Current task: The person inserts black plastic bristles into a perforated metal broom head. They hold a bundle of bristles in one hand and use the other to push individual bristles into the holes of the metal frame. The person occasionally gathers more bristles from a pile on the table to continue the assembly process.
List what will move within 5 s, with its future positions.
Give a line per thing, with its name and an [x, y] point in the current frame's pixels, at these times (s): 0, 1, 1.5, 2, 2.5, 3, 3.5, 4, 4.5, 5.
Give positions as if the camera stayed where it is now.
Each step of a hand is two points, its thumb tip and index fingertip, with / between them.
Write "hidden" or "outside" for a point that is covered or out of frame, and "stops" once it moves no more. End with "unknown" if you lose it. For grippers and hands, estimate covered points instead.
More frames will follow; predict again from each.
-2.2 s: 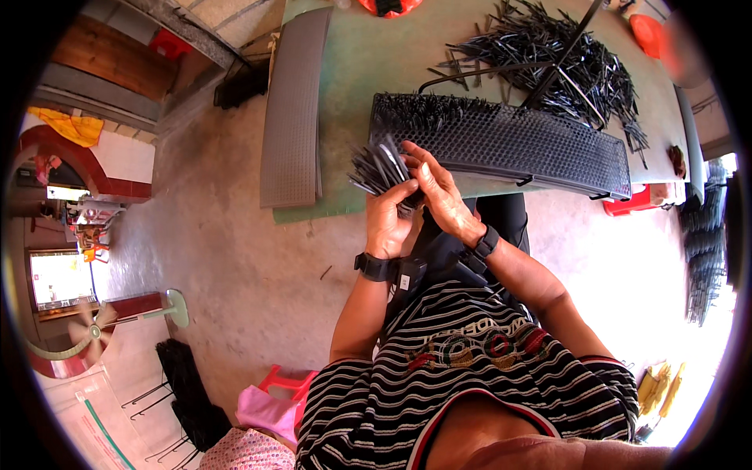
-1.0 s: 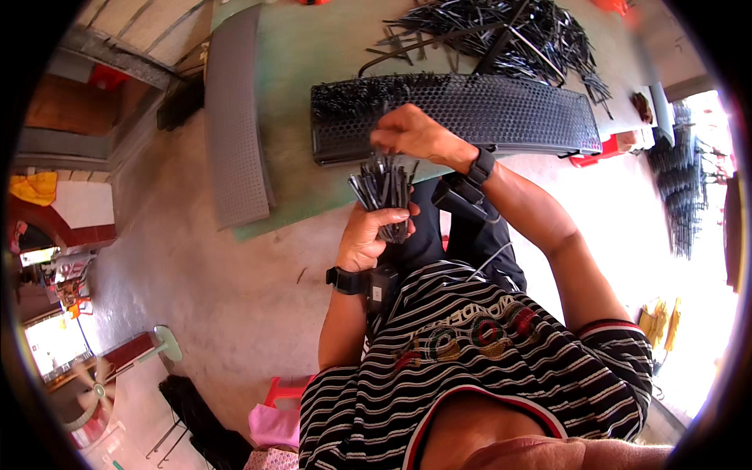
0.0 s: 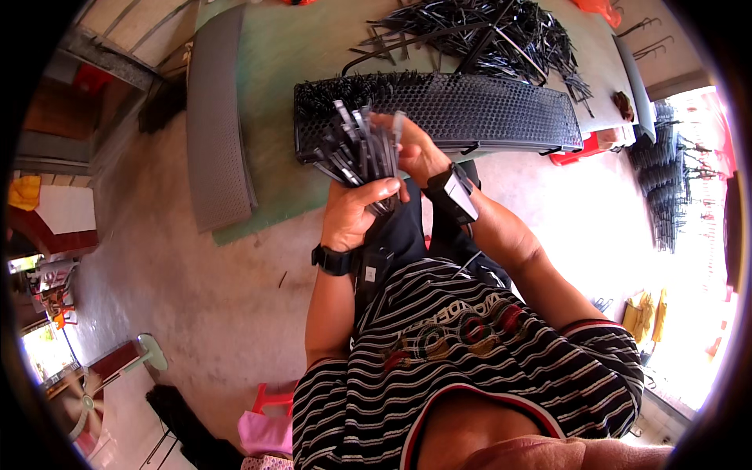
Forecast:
bundle of black plastic bristles: [363, 159] [376, 172] [330, 178] [324, 180] [302, 184] [292, 188] [293, 186] [300, 177] [299, 179] [309, 171]
single black plastic bristle: hidden hidden hidden [360, 183] [326, 101] hidden hidden hidden hidden hidden
left hand: [395, 185]/[393, 145] [399, 201]/[403, 165] [349, 182]/[349, 169] [352, 185]/[343, 174] [326, 184]/[319, 177] [317, 185]/[313, 182] [318, 184]/[313, 180] [327, 176]/[322, 169] [326, 179]/[319, 170] [338, 173]/[331, 162]
right hand: [379, 116]/[371, 126] [385, 108]/[375, 111] [388, 204]/[365, 184] [356, 142]/[357, 151] [334, 95]/[335, 86] [315, 96]/[316, 88] [307, 112]/[309, 110] [325, 97]/[327, 94] [316, 108]/[319, 102] [330, 148]/[334, 153]

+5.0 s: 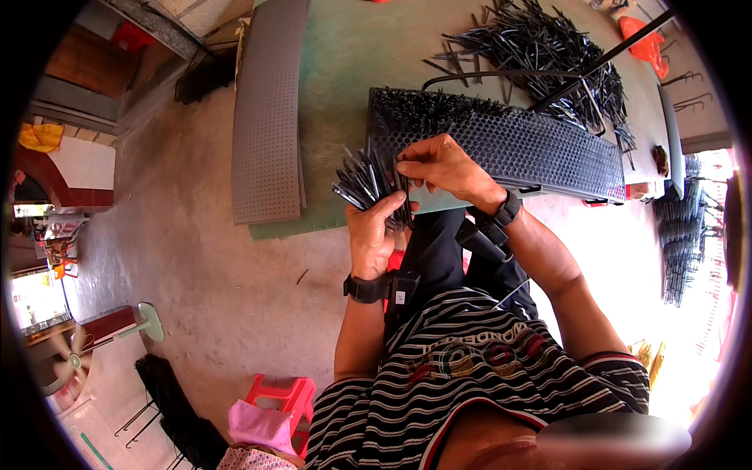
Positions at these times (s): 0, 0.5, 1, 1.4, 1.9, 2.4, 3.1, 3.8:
single black plastic bristle: [407, 194] [417, 199] [415, 191] [414, 185] [406, 114] hidden hidden hidden
right hand: [399, 167]/[400, 171] [409, 170]/[411, 176] [420, 224]/[410, 204] [419, 150]/[414, 153] [408, 116]/[413, 104] [400, 162]/[402, 165] [415, 116]/[420, 101] [425, 130]/[421, 127]

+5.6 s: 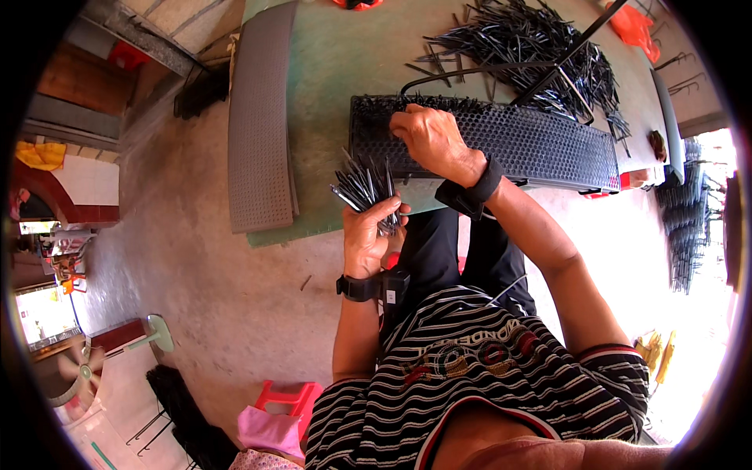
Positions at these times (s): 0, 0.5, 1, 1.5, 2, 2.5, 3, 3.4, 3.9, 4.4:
bundle of black plastic bristles: [370, 192] [381, 187] [379, 192] [377, 191] [398, 187] [389, 192] [388, 192] [400, 187] stops
single black plastic bristle: hidden [412, 189] [420, 117] hidden hidden hidden hidden hidden hidden hidden
single black plastic bristle: hidden hidden hidden hidden [422, 161] [428, 122] hidden hidden hidden hidden
left hand: [396, 200]/[390, 193] [407, 194]/[403, 180] [406, 197]/[397, 186] [406, 199]/[398, 187] [425, 202]/[420, 191] [414, 201]/[411, 194] [413, 205]/[410, 188] [427, 202]/[424, 187] stops
right hand: [402, 129]/[399, 125] [410, 158]/[411, 161] [422, 118]/[429, 103] [407, 138]/[409, 134] [429, 140]/[427, 138] [441, 119]/[437, 109] [425, 140]/[421, 128] [423, 188]/[426, 179] [427, 178]/[428, 171] [430, 173]/[426, 173]

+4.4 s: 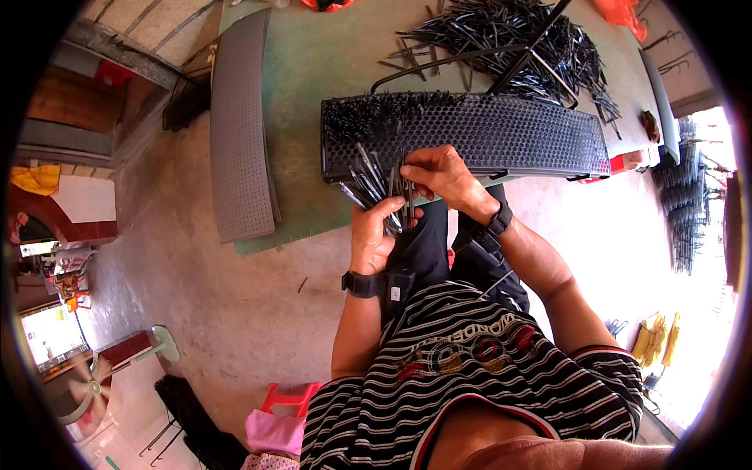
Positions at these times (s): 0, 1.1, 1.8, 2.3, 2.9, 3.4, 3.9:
bundle of black plastic bristles: [375, 187] [375, 187] [366, 192] [361, 193] [376, 187] [372, 189] [378, 183]
left hand: [400, 198]/[401, 184] [401, 197]/[399, 184] [390, 197]/[388, 190] [387, 196]/[384, 187] [396, 196]/[395, 182] [396, 194]/[394, 185] [403, 191]/[402, 183]
right hand: [404, 171]/[401, 171] [419, 171]/[416, 163] [408, 118]/[417, 101] [399, 145]/[397, 137] [428, 181]/[425, 166] [426, 100]/[439, 89] [411, 143]/[413, 136]

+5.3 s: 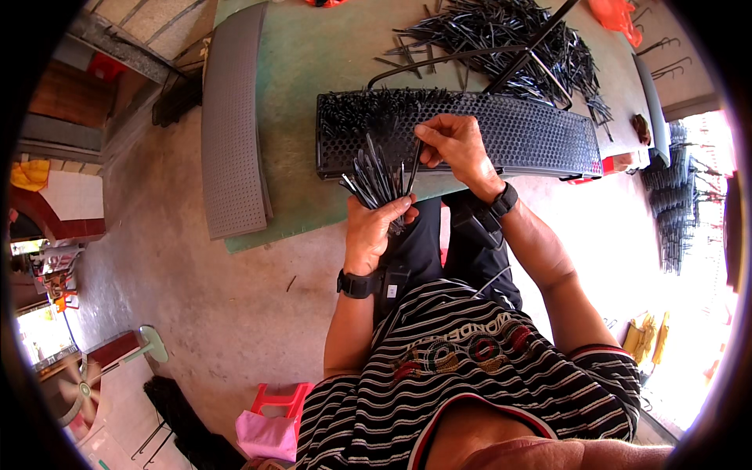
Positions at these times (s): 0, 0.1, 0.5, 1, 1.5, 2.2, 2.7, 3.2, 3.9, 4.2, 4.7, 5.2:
bundle of black plastic bristles: [377, 183] [374, 181] [375, 186] [373, 173] [356, 180] [353, 184] [353, 181] [361, 183] [347, 192] [329, 205] [361, 185] [365, 192]
single black plastic bristle: [415, 166] [414, 166] [413, 169] [407, 173] [431, 96] hidden hidden hidden hidden hidden hidden hidden
single black plastic bristle: hidden hidden hidden hidden hidden hidden hidden hidden [434, 189] [413, 30] hidden hidden
left hand: [408, 198]/[403, 188] [405, 196]/[401, 188] [403, 195]/[401, 186] [406, 180]/[399, 169] [388, 184]/[380, 175] [378, 186]/[372, 180] [380, 181]/[374, 176] [390, 189]/[385, 186] [370, 194]/[367, 192] [350, 202]/[349, 199] [387, 190]/[382, 182] [393, 204]/[388, 193]
right hand: [418, 127]/[418, 134] [419, 127]/[418, 133] [416, 130]/[417, 141] [402, 150]/[407, 153] [432, 100]/[438, 94] [410, 156]/[395, 145] [422, 203]/[404, 192] [415, 102]/[427, 87] [421, 176]/[423, 164] [421, 48]/[430, 15] [422, 221]/[404, 208] [436, 147]/[436, 136]

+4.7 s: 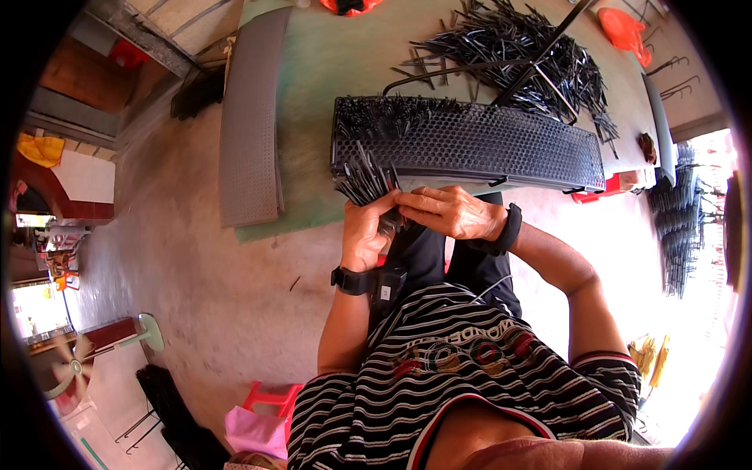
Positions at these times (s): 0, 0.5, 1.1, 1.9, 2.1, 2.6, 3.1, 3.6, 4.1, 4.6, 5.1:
bundle of black plastic bristles: [370, 184] [373, 192] [370, 190] [371, 189] [370, 189] [389, 191] [391, 190] [382, 192] [378, 185] [379, 185] [385, 187]
left hand: [394, 191]/[390, 183] [399, 205]/[395, 195] [396, 197]/[390, 189] [398, 197]/[392, 186] [396, 197]/[391, 186] [410, 203]/[412, 189] [413, 202]/[413, 190] [405, 198]/[405, 185] [410, 195]/[402, 182] [409, 194]/[402, 185] [415, 200]/[409, 191]
right hand: [426, 222]/[409, 207] [442, 152]/[443, 141] [425, 114]/[428, 101] [430, 115]/[435, 104] [422, 120]/[424, 111] [404, 163]/[401, 163] [418, 144]/[414, 145] [423, 138]/[413, 142] [419, 151]/[413, 155] [412, 173]/[409, 170] [418, 179]/[416, 177]

